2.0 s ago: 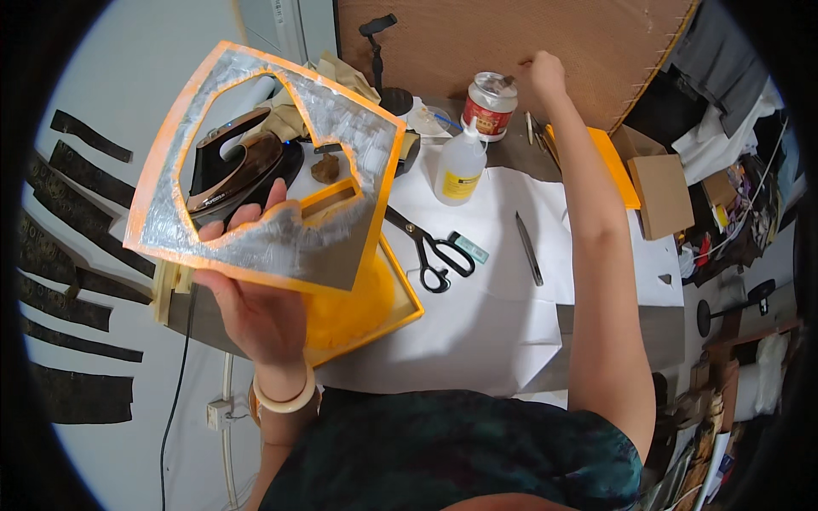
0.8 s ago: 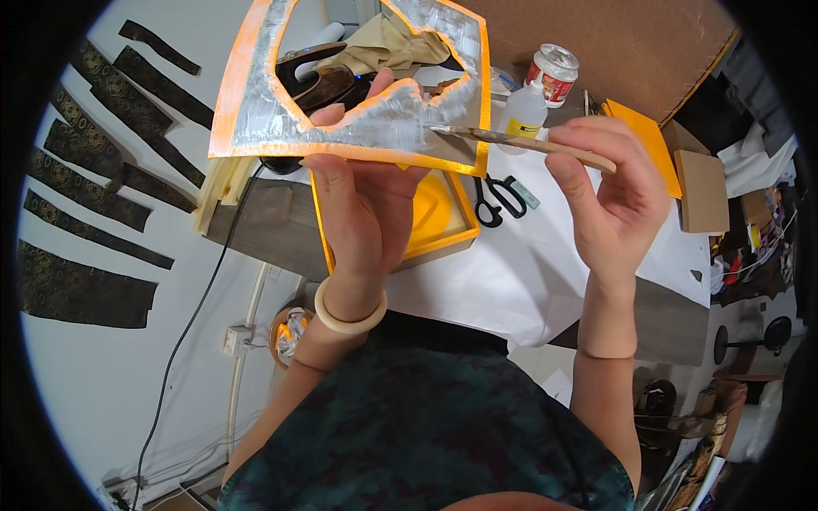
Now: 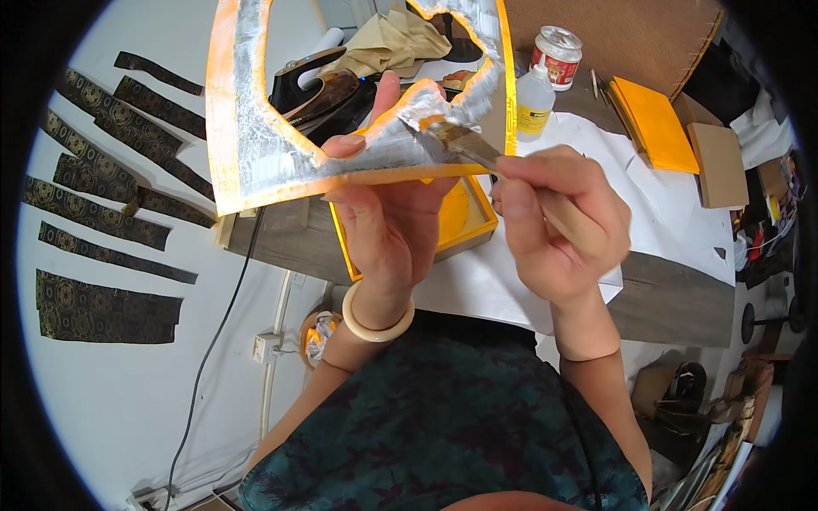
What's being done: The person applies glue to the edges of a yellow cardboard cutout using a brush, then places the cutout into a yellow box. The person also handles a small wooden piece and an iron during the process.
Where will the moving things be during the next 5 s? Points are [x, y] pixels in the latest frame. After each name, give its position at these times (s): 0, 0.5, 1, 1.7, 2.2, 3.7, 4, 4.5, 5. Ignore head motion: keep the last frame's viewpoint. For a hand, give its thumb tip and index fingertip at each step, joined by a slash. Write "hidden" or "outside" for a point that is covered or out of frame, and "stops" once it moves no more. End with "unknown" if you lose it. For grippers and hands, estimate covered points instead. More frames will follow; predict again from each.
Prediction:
yellow-edged cardboard cutout: [412, 102] [404, 99] [396, 112] [529, 84] [501, 102] [533, 108] [529, 118] [527, 123] [526, 131]
wooden-handled glue brush: [501, 166] [542, 215] [594, 133] [633, 146] [618, 168] [617, 211] [615, 210] [620, 227] [590, 264]
left hand: [339, 195]/[354, 131] [314, 181]/[326, 124] [294, 170]/[298, 126] [390, 162]/[411, 143] [420, 162]/[442, 149] [411, 159]/[425, 126] [431, 162]/[426, 134] [424, 158]/[418, 148] [472, 180]/[456, 187]
right hand: [522, 180]/[522, 203] [553, 246]/[559, 238] [532, 136]/[528, 144] [604, 125]/[589, 124] [577, 145]/[562, 160] [590, 144]/[602, 155] [585, 152]/[594, 164] [584, 158]/[590, 171] [567, 177]/[582, 188]

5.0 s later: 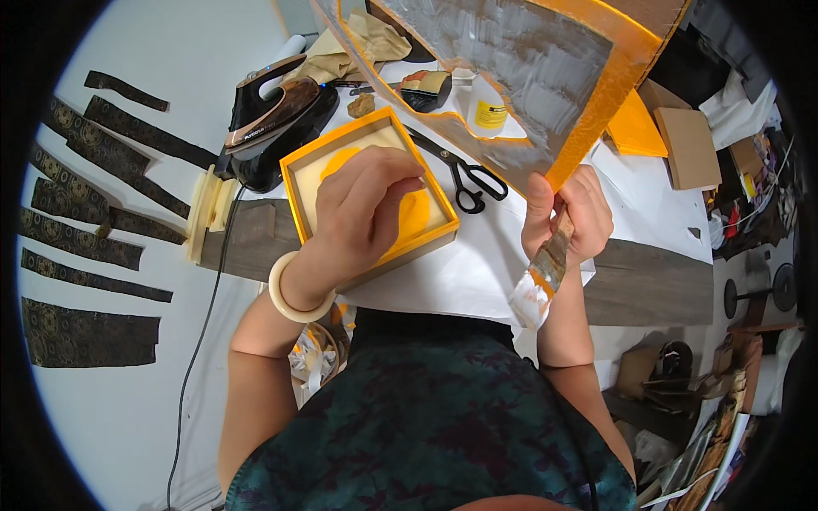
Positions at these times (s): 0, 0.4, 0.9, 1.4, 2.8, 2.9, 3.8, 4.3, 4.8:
yellow-edged cardboard cutout: [479, 125] [459, 120] [391, 113] [367, 129] [331, 155] [331, 154] [283, 158] [292, 151] [287, 169]
wooden-handled glue brush: [552, 253] [588, 228] [555, 161] [524, 154] [477, 145] [478, 138] [544, 19] [537, 20] [422, 129]
left hand: [426, 178]/[411, 186] [366, 189]/[360, 193] [235, 341]/[239, 347] [244, 337]/[246, 333] [229, 316]/[215, 282] [265, 321]/[248, 208] [304, 204]/[262, 146] [313, 185]/[273, 143] [317, 222]/[276, 146]
right hand: [523, 168]/[539, 178] [529, 153]/[540, 167] [488, 133]/[478, 150] [458, 141]/[449, 155] [427, 148]/[414, 161] [430, 152]/[408, 150] [547, 14]/[553, 17] [526, 5]/[539, 9] [466, 127]/[476, 152]

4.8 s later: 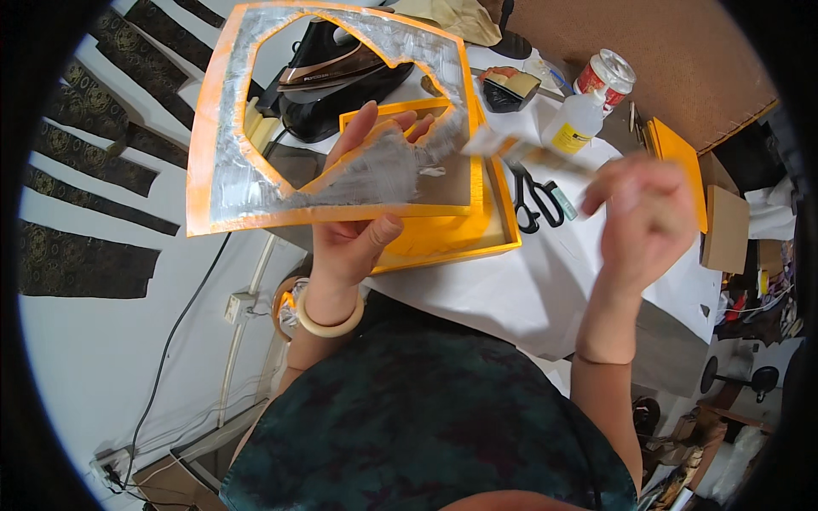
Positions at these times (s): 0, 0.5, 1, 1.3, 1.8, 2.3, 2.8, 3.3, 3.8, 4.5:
yellow-edged cardboard cutout: [381, 141] [350, 185] [336, 191] [337, 188] [337, 185] [320, 188] [328, 182] [364, 154] [367, 148] [357, 203]
wooden-handled glue brush: [556, 158] [497, 272] [486, 282] [491, 274] [497, 302] [537, 276] [533, 226] [626, 70] [665, 65] [564, 275]
left hand: [409, 222]/[367, 105] [397, 306]/[316, 147] [390, 314]/[294, 162] [368, 325]/[290, 148] [353, 324]/[293, 162] [268, 312]/[251, 153] [256, 310]/[253, 163] [307, 255]/[318, 133] [315, 237]/[321, 123] [299, 311]/[298, 156]
right hand: [606, 182]/[600, 207] [506, 274]/[519, 301] [505, 288]/[515, 311] [497, 281]/[522, 309] [501, 316]/[522, 332] [550, 276]/[548, 276] [562, 225]/[557, 239] [624, 67]/[629, 65] [677, 63]/[674, 69] [576, 280]/[603, 269]

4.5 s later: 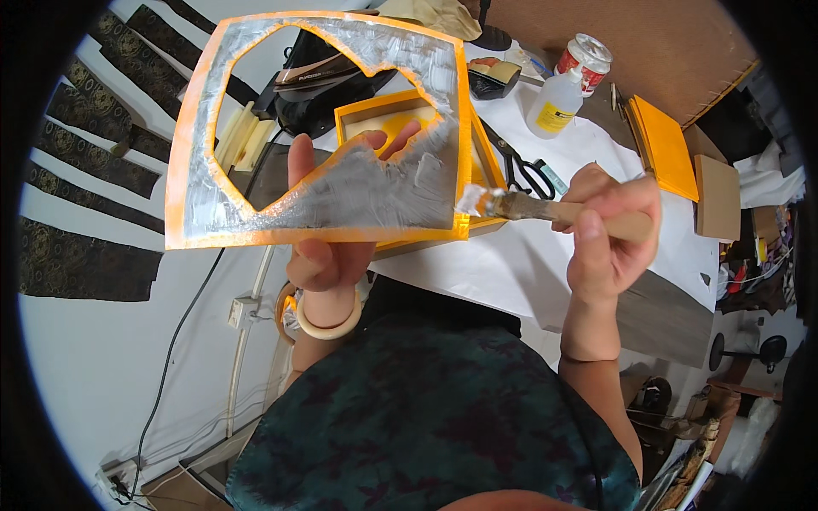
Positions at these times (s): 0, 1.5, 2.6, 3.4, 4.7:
yellow-edged cardboard cutout: [355, 160] [323, 140] [330, 152] [345, 158] [336, 154]
wooden-handled glue brush: [552, 211] [536, 236] [527, 218] [553, 160] [498, 266]
left hand: [304, 264]/[301, 125] [235, 235]/[253, 116] [265, 270]/[242, 139] [267, 276]/[262, 144] [252, 252]/[260, 136]
right hand: [564, 214]/[587, 201] [570, 262]/[589, 242] [566, 198]/[541, 230] [581, 146]/[559, 168] [516, 257]/[514, 249]

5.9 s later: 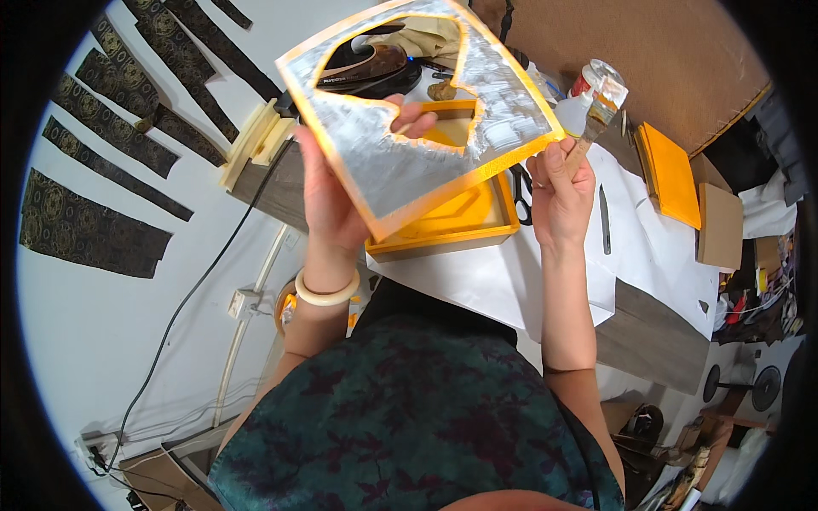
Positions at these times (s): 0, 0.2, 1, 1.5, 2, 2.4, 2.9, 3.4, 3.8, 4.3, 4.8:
yellow-edged cardboard cutout: [387, 121] [405, 114] [395, 110] [389, 108] [418, 120] [421, 130] [418, 129] [426, 130] [433, 133] [427, 127] [426, 130]
wooden-handled glue brush: [588, 134] [593, 139] [625, 68] [626, 36] [534, 172] [537, 150] [563, 185] [566, 174] [517, 176] [538, 143] [591, 193]
left hand: [285, 135]/[382, 92] [315, 123]/[405, 89] [326, 104]/[392, 88] [317, 108]/[379, 81] [323, 101]/[421, 88] [328, 101]/[428, 96] [328, 98]/[424, 92] [334, 101]/[433, 97] [339, 96]/[444, 99] [344, 101]/[442, 100] [333, 105]/[430, 97]
right hand: [552, 147]/[543, 136] [558, 144]/[553, 140] [628, 53]/[633, 60] [643, 33]/[639, 35] [563, 170]/[557, 159] [548, 164]/[554, 150] [579, 196]/[580, 186] [586, 180]/[587, 166] [553, 185]/[558, 169] [573, 145]/[579, 131] [630, 194]/[634, 178]

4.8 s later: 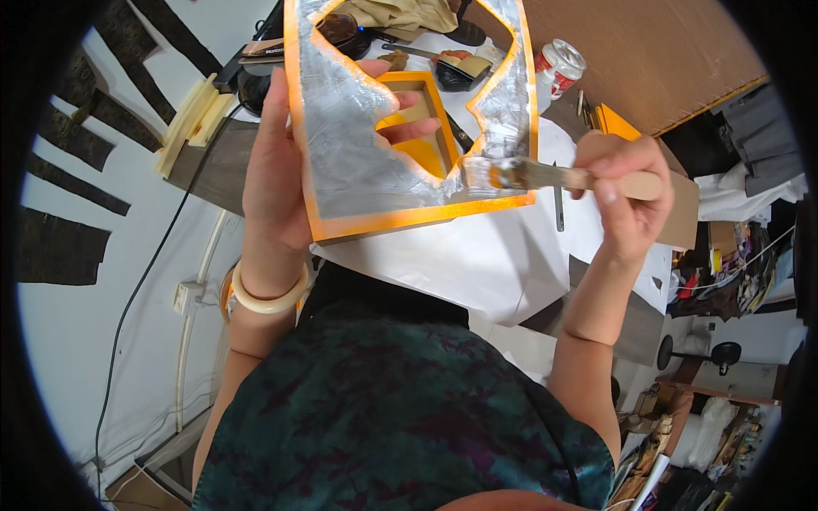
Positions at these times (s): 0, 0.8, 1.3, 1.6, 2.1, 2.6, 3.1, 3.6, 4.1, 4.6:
yellow-edged cardboard cutout: [380, 102] [375, 100] [373, 98] [372, 99] [371, 100] [375, 106] [361, 89] [347, 81] [342, 81] [336, 79]
wooden-handled glue brush: [562, 178] [552, 210] [552, 205] [573, 194] [582, 199] [594, 143] [515, 223] [537, 203] [574, 199] [506, 199]
left hand: [275, 74]/[386, 66] [259, 82]/[364, 50] [253, 82]/[362, 49] unknown
right hand: [606, 182]/[611, 166] [572, 225]/[589, 214] [577, 224]/[595, 215] [599, 213]/[615, 204] [615, 218]/[623, 203] [631, 170]/[639, 156] [536, 251]/[557, 234] [556, 235]/[578, 231] [583, 241]/[609, 222] [518, 240]/[530, 223]

